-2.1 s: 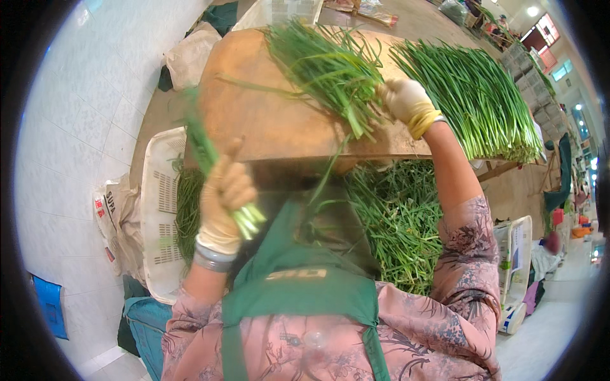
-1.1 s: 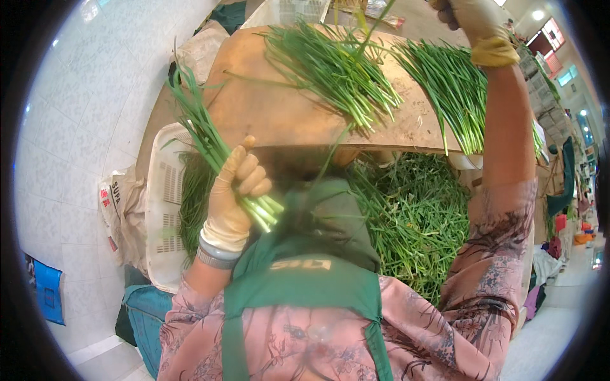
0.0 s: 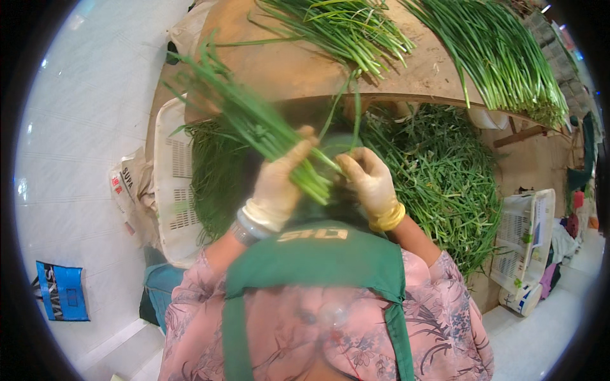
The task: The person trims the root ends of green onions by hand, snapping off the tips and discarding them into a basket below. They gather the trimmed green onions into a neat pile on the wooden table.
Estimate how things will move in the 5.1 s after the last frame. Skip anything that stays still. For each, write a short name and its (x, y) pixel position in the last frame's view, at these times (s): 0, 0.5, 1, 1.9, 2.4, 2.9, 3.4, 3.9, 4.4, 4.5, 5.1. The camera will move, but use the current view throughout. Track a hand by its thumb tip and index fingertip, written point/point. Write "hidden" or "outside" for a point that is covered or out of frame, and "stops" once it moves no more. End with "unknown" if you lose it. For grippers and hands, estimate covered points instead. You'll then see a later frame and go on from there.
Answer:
bunch of trimmed green onions: (259, 126) (246, 113) (247, 116) (232, 119) (250, 120) (195, 123) (243, 121) (238, 136) (249, 128) (221, 118) (229, 109)
left hand: (301, 143)/(303, 130) (273, 124)/(288, 116) (279, 126)/(293, 120) (269, 131)/(281, 123) (284, 141)/(295, 129) (171, 145)/(217, 99) (255, 133)/(277, 118) (265, 153)/(277, 147) (262, 148)/(287, 153) (235, 121)/(252, 125) (256, 111)/(267, 103)
right hand: (344, 160)/(341, 162) (370, 78)/(384, 73) (369, 107)/(365, 115) (372, 74)/(373, 84) (321, 165)/(325, 164) (297, 36)/(297, 26) (350, 156)/(355, 149) (306, 171)/(308, 171) (281, 183)/(277, 199) (291, 185)/(289, 195) (402, 61)/(396, 71)

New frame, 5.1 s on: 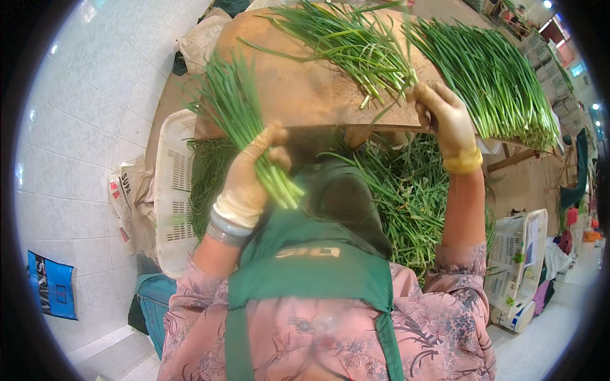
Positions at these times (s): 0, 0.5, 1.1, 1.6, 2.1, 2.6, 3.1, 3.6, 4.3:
bunch of trimmed green onions: (243, 129) (293, 133) (285, 144) (266, 139) (192, 51) (236, 116) (236, 122) (251, 145) (280, 143)
loose bunch of untrimmed green onions: (355, 52) (355, 52) (355, 52) (355, 52) (333, 29) (344, 53) stops
green onion with a dry strand: hidden hidden hidden hidden hidden hidden (350, 76) (325, 117) (309, 144)
left hand: (268, 133)/(279, 127) (329, 169)/(328, 162) (321, 169)/(321, 161) (297, 156)/(300, 147) (211, 43)/(238, 33) (252, 122)/(267, 114) (249, 126)/(262, 120) (286, 164)/(288, 160) (314, 168)/(314, 162)
right hand: (406, 97)/(400, 105) (351, 191)/(355, 184) (414, 192)/(420, 190) (367, 195)/(372, 196) (366, 57)/(376, 60) (413, 104)/(414, 103) (382, 94)/(387, 97) (348, 156)/(339, 169) (332, 175)/(328, 174)

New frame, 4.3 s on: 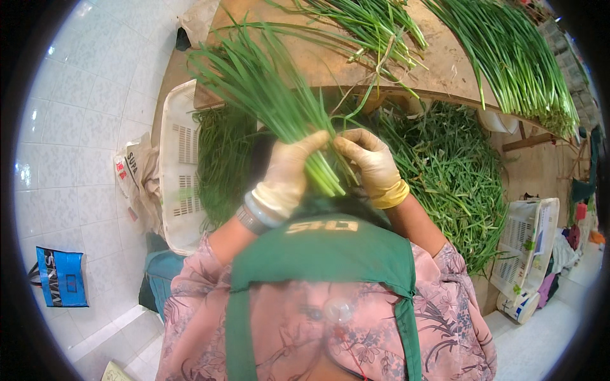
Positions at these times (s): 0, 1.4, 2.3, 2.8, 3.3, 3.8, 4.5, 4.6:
bunch of trimmed green onions: (283, 110) (249, 112) (259, 88) (260, 97) (243, 106) (255, 130) (249, 97) (253, 93)
left hand: (322, 134)/(321, 128) (279, 134)/(286, 118) (311, 114)/(311, 110) (304, 116)/(306, 105) (279, 141)/(288, 111) (268, 168)/(299, 134) (273, 128)/(284, 118) (279, 123)/(289, 113)
right hand: (341, 142)/(337, 141) (405, 72)/(418, 75) (355, 129)/(348, 131) (369, 96)/(351, 102) (415, 40)/(416, 44) (470, 73)/(450, 85) (465, 147)/(469, 140) (439, 79)/(445, 79)

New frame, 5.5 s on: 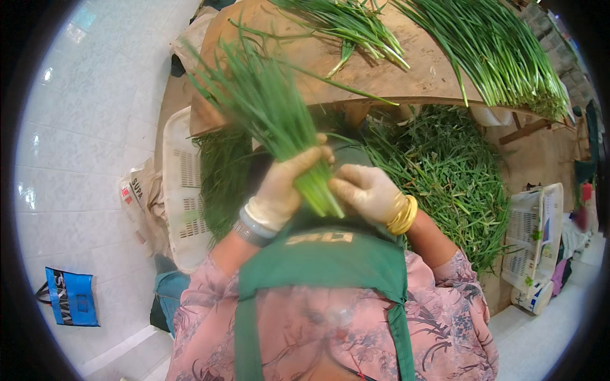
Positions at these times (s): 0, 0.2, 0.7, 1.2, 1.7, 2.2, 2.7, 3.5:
bunch of trimmed green onions: (283, 129) (212, 119) (245, 130) (279, 124) (246, 132) (208, 134) (259, 136) (304, 144)
loose bunch of untrimmed green onions: (353, 27) (353, 27) (353, 27) (353, 27) (353, 27) (325, 8) (353, 40) (353, 40)
left hand: (314, 151)/(320, 137) (247, 142)/(253, 113) (278, 140)/(283, 130) (321, 148)/(326, 143) (271, 142)/(285, 125) (224, 138)/(238, 125) (295, 157)/(299, 149) (344, 172)/(342, 164)
right hand: (334, 186)/(333, 187) (367, 130)/(365, 125) (386, 79)/(377, 96) (338, 160)/(336, 153) (410, 173)/(415, 168) (351, 26)/(367, 35) (340, 152)/(344, 144) (379, 189)/(370, 188)

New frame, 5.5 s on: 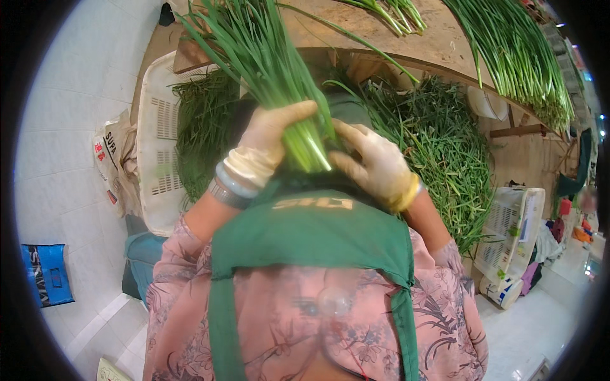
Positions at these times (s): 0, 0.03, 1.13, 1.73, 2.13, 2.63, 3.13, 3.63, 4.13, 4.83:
bunch of trimmed green onions: (276, 81) (277, 77) (243, 58) (255, 54) (272, 62) (270, 72) (262, 71) (239, 68) (238, 59) (264, 61)
loose bunch of untrimmed green onions: (391, 11) (391, 11) (391, 11) (391, 11) (391, 11) (391, 11) (391, 11) (391, 11) outside (349, 32)
green onion with a yellow leaf: hidden hidden outside (306, 39) (307, 77) (312, 94) (295, 97) hidden hidden hidden
left hand: (308, 105)/(311, 98) (307, 105)/(310, 97) (267, 73)/(283, 65) (309, 78)/(310, 72) (321, 87)/(322, 88) (306, 94)/(314, 83) (305, 93)/(303, 84) (282, 68)/(278, 61) (261, 65)/(277, 57) (309, 79)/(318, 75)
right hand: (338, 155)/(338, 138) (338, 149)/(336, 139) (420, 44)/(425, 46) (345, 82)/(343, 86) (339, 105)/(335, 99) (416, 157)/(416, 147) (320, 112)/(317, 114) (403, 162)/(406, 165) (395, 24)/(400, 20) (367, 97)/(358, 107)

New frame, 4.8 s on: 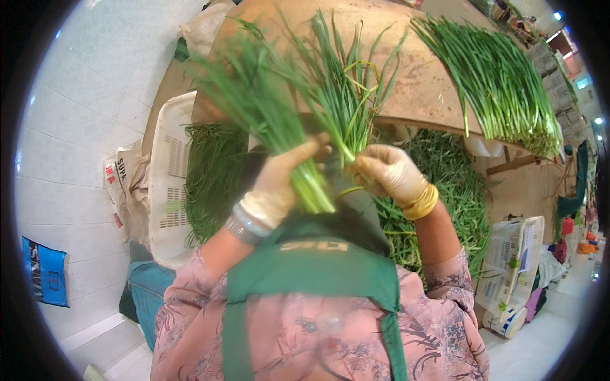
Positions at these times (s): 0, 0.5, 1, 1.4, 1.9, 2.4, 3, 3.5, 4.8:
bunch of trimmed green onions: (272, 124) (294, 120) (255, 130) (233, 131) (321, 95) (507, 50) (502, 62) (508, 87) (485, 79)
loose bunch of untrimmed green onions: (343, 100) (354, 104) (348, 116) (340, 68) (344, 63) (348, 58) stops
left hand: (310, 142)/(318, 137) (328, 138)/(332, 133) (279, 145)/(284, 129) (254, 159)/(265, 126) (331, 174)/(333, 147) (478, 105)/(481, 88) (504, 99)/(496, 91) (448, 89)/(453, 89) (441, 50)/(442, 56)
right hand: (358, 159)/(351, 166) (344, 156)/(348, 157) (398, 191)/(409, 181) (347, 104)/(357, 99) (331, 174)/(321, 126) (536, 24)/(519, 8) (499, 23)/(492, 21) (506, 57)/(501, 60) (470, 71)/(479, 70)

